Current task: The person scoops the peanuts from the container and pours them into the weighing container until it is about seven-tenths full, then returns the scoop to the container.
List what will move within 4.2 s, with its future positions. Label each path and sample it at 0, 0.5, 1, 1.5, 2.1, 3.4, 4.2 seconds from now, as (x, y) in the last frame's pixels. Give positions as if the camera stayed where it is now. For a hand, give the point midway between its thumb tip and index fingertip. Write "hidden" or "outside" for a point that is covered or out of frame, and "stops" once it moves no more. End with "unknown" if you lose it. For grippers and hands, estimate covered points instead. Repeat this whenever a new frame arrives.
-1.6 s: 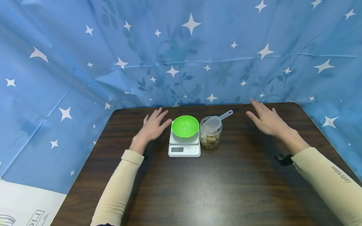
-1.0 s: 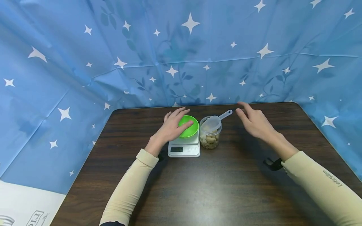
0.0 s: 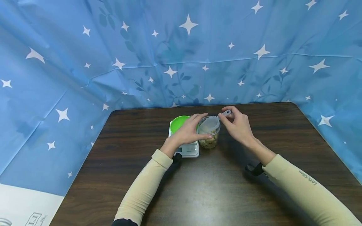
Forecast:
right hand: (223, 112) (223, 111) (223, 108) (223, 104) (216, 110) stops

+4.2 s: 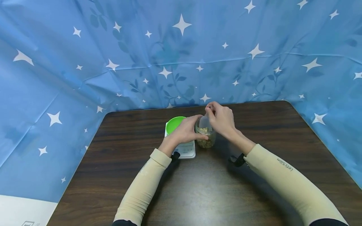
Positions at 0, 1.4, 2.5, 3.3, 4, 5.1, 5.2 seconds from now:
translucent plastic scoop: (205, 122) (207, 122) (210, 119) (211, 116) (211, 117) (214, 116) (214, 115)
scoopful of peanuts in shells: (205, 130) (204, 128) (205, 124) (206, 121) (206, 120) stops
right hand: (210, 108) (214, 108) (222, 103) (226, 102) (226, 103) (231, 104) (232, 104)

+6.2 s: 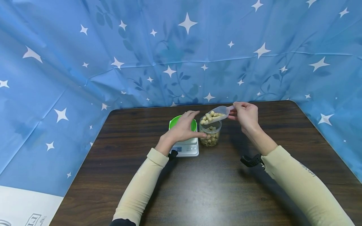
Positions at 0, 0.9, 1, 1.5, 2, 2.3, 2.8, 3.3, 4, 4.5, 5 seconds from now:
translucent plastic scoop: (218, 114) (217, 115) (217, 115) (218, 114) (211, 113) (207, 113) (202, 112) (203, 109) (208, 107) (212, 108) (213, 114)
scoopful of peanuts in shells: (210, 116) (213, 120) (213, 120) (212, 119) (204, 118) (200, 117) (188, 129) (184, 133) stops
left hand: (206, 123) (206, 124) (204, 123) (185, 127) (185, 129) (185, 129) (185, 129) (185, 128) (187, 126) (196, 125) (207, 126)
right hand: (237, 103) (234, 105) (234, 105) (235, 105) (228, 103) (224, 101) (217, 99) (217, 96) (221, 92) (224, 91) (218, 100)

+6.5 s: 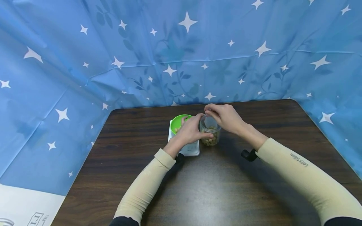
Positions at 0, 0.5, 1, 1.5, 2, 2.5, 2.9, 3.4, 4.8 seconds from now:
right hand: (208, 112) (205, 114) (210, 113) (212, 109) (213, 108) (213, 109) (215, 108) (214, 107) (221, 103)

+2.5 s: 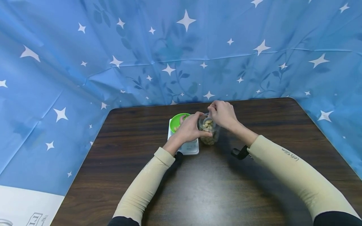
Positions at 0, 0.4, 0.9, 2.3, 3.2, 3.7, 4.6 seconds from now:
translucent plastic scoop: (208, 121) (209, 121) (209, 120) (212, 117) (212, 115) (213, 115) (211, 118)
right hand: (212, 108) (214, 107) (214, 106) (220, 102) (223, 99) (224, 97) (221, 102)

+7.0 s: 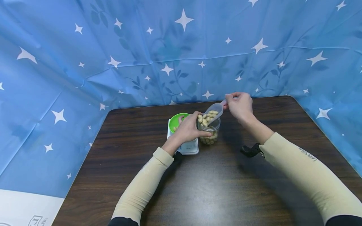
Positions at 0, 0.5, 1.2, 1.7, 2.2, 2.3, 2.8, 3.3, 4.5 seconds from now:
left hand: (210, 124) (210, 124) (210, 124) (210, 124) (210, 124) (210, 124) (210, 124) (209, 123) (183, 126)

